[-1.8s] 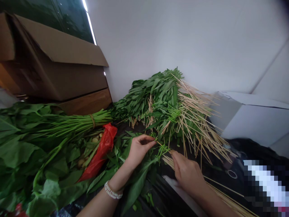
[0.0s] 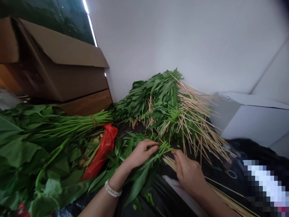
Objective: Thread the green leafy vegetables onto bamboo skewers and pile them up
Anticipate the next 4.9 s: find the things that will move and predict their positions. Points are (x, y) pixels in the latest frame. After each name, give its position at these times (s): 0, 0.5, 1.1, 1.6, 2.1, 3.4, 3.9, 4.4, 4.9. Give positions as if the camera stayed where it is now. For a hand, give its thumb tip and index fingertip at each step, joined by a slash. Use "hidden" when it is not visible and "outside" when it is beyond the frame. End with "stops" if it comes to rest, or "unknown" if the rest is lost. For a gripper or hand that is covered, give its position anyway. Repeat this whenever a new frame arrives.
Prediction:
bamboo skewer threaded with leafy greens: (166, 147) (165, 147) (164, 147) (164, 147) (163, 147) (164, 148) (179, 149) (197, 150) (177, 148)
green leafy sprig: (157, 151) (153, 139) (153, 143) (153, 143) (154, 145) (155, 149) hidden hidden hidden
left hand: (159, 147)/(162, 146) (155, 140)/(153, 138) (156, 142)/(155, 139) (156, 141)/(155, 139) (157, 142)/(156, 141) (153, 136)/(158, 139) (146, 135)/(149, 137) (149, 145)/(151, 135) (147, 133)/(148, 131)

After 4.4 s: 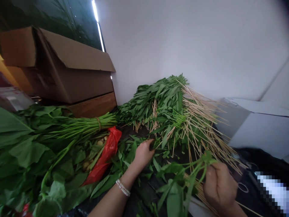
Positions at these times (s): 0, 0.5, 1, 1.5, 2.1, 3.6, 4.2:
bamboo skewer threaded with leafy greens: (206, 159) (184, 155) (168, 154) (168, 153) (168, 153) (170, 154) (208, 148)
green leafy sprig: (154, 145) (152, 141) (158, 143) (159, 145) (159, 146) (164, 152) hidden
left hand: (153, 150)/(155, 140) (152, 138)/(153, 135) (158, 144)/(158, 142) (160, 146)/(161, 144) (161, 146)/(160, 144) (163, 150)/(165, 149) (146, 138)/(147, 133)
right hand: (207, 166)/(200, 166) (192, 169)/(185, 165) (181, 166)/(174, 159) (181, 165)/(175, 159) (181, 166)/(174, 159) (182, 165)/(176, 162) (210, 159)/(207, 159)

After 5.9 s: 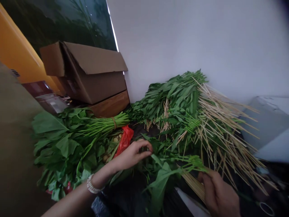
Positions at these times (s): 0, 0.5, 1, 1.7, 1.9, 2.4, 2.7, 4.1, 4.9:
bamboo skewer threaded with leafy greens: (195, 163) (178, 160) (177, 159) (177, 159) (177, 159) (176, 160) (176, 160) (174, 162) (177, 163)
green leafy sprig: (151, 154) (165, 148) (165, 149) (168, 151) (168, 152) (167, 153) (167, 153) (170, 157) (174, 163)
left hand: (153, 155)/(153, 155) (166, 148)/(166, 143) (167, 147)/(165, 146) (170, 150)/(171, 151) (169, 150)/(171, 151) (169, 151)/(170, 152) (168, 151)/(171, 152) (172, 157)/(172, 155) (177, 162)/(177, 162)
right hand: (204, 177)/(198, 173) (193, 174)/(185, 169) (193, 173)/(184, 167) (192, 173)/(182, 167) (192, 173)/(182, 166) (191, 175)/(181, 167) (191, 174)/(180, 168) (186, 174)/(180, 176) (186, 173)/(180, 176)

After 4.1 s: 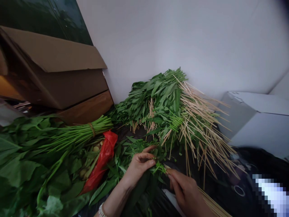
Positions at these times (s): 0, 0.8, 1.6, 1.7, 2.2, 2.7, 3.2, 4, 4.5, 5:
bamboo skewer threaded with leafy greens: (160, 166) (163, 167) (155, 177) (155, 177) (157, 176) (163, 167) stops
green leafy sprig: (155, 163) (160, 167) hidden hidden hidden hidden hidden hidden hidden hidden
green leafy sprig: hidden hidden (139, 140) (139, 139) (139, 132) (147, 148) (146, 150) (151, 154) (151, 158) (154, 159)
left hand: (157, 162)/(157, 160) (163, 167)/(163, 165) (139, 142)/(140, 138) (138, 142)/(140, 139) (139, 133)/(140, 131) (148, 148)/(149, 148) (149, 153)/(150, 151) (151, 156)/(151, 153) (152, 158)/(153, 155) (154, 161)/(154, 157)
right hand: (172, 178)/(166, 181) (172, 176)/(166, 181) (172, 186)/(162, 180) (173, 186)/(162, 180) (174, 185)/(163, 179) (174, 177)/(167, 175) (174, 176)/(167, 174) (173, 176)/(167, 177) (173, 177)/(167, 181) (173, 177)/(168, 182)

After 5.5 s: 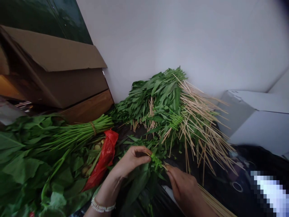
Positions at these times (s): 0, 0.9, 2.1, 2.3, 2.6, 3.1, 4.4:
bamboo skewer threaded with leafy greens: (157, 162) (148, 175) (145, 180) (146, 180) (146, 177) (159, 154) (159, 154)
green leafy sprig: hidden hidden (154, 149) (154, 149) (151, 146) stops
left hand: (152, 160)/(152, 157) (145, 139)/(146, 136) (152, 152)/(155, 149) (152, 153)/(154, 150) (151, 147)/(152, 146) (151, 146)/(152, 141) (150, 147)/(149, 144)
right hand: (173, 175)/(165, 173) (173, 185)/(163, 180) (172, 188)/(160, 183) (171, 187)/(160, 183) (172, 185)/(162, 180) (179, 173)/(171, 165) (178, 171)/(170, 165)

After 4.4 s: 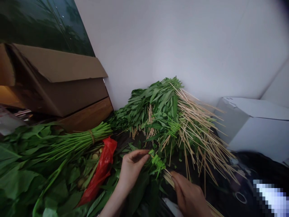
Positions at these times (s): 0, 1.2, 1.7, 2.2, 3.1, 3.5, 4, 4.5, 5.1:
bamboo skewer threaded with leafy greens: (158, 163) (227, 142) (224, 148) (220, 154) (163, 166) (162, 166) (161, 166) (161, 168) (156, 162)
green leafy sprig: hidden hidden (159, 159) (158, 162) (150, 152) (151, 154) (151, 156) (153, 160) (148, 153)
left hand: (150, 156)/(149, 153) (140, 154)/(141, 152) (158, 160)/(160, 159) (158, 159)/(159, 159) (150, 153)/(150, 151) (151, 155)/(152, 153) (152, 157)/(152, 157) (154, 161)/(153, 161) (152, 158)/(153, 155)
right hand: (178, 182)/(170, 175) (230, 164)/(225, 162) unknown

